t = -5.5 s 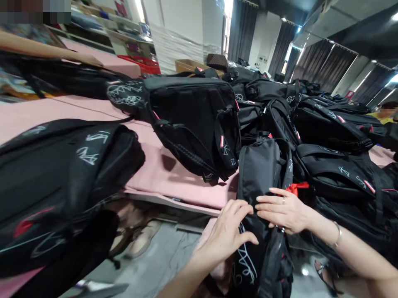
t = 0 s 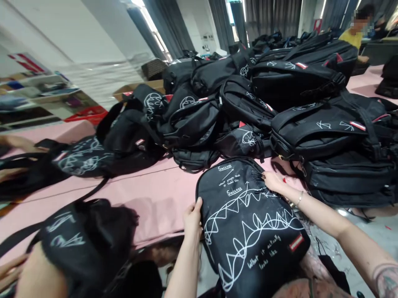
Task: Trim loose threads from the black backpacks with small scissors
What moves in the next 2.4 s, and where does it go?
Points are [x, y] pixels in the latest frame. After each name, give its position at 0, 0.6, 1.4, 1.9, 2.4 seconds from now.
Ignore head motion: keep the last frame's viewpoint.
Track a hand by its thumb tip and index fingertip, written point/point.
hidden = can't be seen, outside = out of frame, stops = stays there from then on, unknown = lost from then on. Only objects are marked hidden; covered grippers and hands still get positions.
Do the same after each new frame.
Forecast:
black backpack with white "Success" print: [249, 225] [249, 223] [249, 213] stops
small black thread snips with red ribbon: hidden hidden [268, 169] [264, 166] [272, 177]
left hand: [202, 198]/[203, 202] [213, 186]/[212, 185] [253, 170]/[252, 172] [253, 168]/[253, 172] [264, 194]/[258, 195]

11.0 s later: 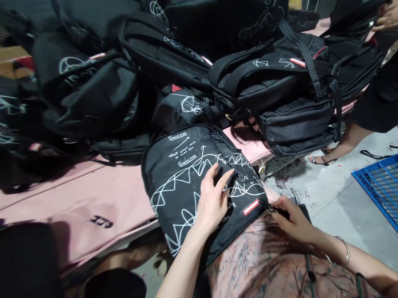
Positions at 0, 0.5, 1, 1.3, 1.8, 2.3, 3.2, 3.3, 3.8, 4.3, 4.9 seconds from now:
black backpack with white "Success" print: [202, 190] [196, 193] [194, 199] [194, 197] [197, 195] [199, 193] [200, 192] [200, 193] [196, 196] [193, 199] [194, 199]
small black thread snips with red ribbon: hidden hidden hidden [264, 209] [265, 204] [276, 180] [272, 194] [271, 196] [259, 203] [259, 212] [264, 194]
left hand: [231, 189]/[235, 180] [234, 219]/[242, 218] [234, 223]/[246, 221] [226, 219]/[227, 213] [249, 221]/[233, 196] [260, 208]/[261, 201] [230, 201]/[233, 206] [222, 206]/[219, 203] [222, 216]/[217, 205] [216, 219]/[217, 210] [225, 216]/[228, 214]

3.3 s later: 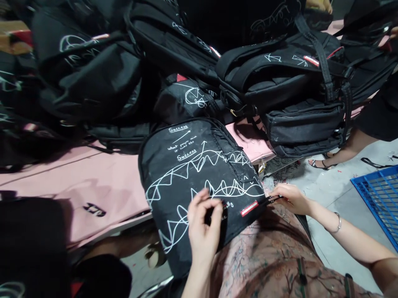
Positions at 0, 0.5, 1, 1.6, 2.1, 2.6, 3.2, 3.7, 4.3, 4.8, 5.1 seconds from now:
black backpack with white "Success" print: [199, 190] [195, 193] [192, 196] [192, 196] [192, 195] [188, 196] [187, 198] [175, 200] [187, 182] [171, 192] [175, 203]
small black thread snips with red ribbon: [272, 199] [259, 205] [259, 215] [265, 196] [266, 194] [257, 200] [252, 204] [248, 158] [223, 132] [256, 169] [248, 174]
left hand: [222, 206]/[218, 202] [220, 216]/[216, 204] [214, 218]/[215, 210] [223, 216]/[227, 214] [221, 217]/[226, 215] [218, 218]/[225, 216] [214, 219]/[222, 214] [183, 219]/[194, 216] [113, 168]/[120, 166] outside [81, 270]/[96, 283]
right hand: [275, 201]/[269, 199] [262, 209]/[258, 207] [256, 216]/[253, 215] [266, 198]/[269, 199] [262, 201]/[265, 201] [252, 207]/[255, 207] [250, 210]/[252, 209] [239, 160]/[246, 162] [215, 133]/[221, 136] [248, 180]/[254, 183] [240, 187]/[248, 184]

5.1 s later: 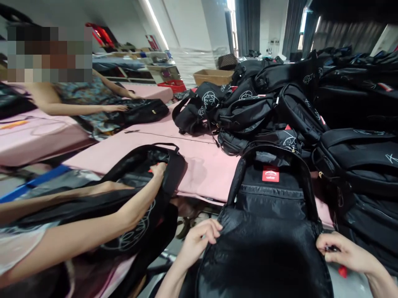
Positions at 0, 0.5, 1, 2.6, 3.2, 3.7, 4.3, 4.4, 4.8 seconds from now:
black backpack with white "Success" print: [267, 228] [261, 225] [273, 224] [278, 217] [277, 225] stops
small black thread snips with red ribbon: [331, 248] [315, 246] [316, 228] [308, 184] [293, 198] [293, 194] [291, 189] [292, 187] [303, 170]
left hand: [219, 234]/[213, 246] [249, 191]/[256, 189] [263, 189]/[260, 181] unknown
right hand: [320, 257]/[326, 258] [313, 259]/[310, 259] [312, 237]/[316, 236] [300, 188]/[301, 195] [294, 200]/[296, 204] [292, 195]/[293, 199] [289, 188]/[292, 191] [290, 186]/[292, 189] [307, 167]/[305, 162]

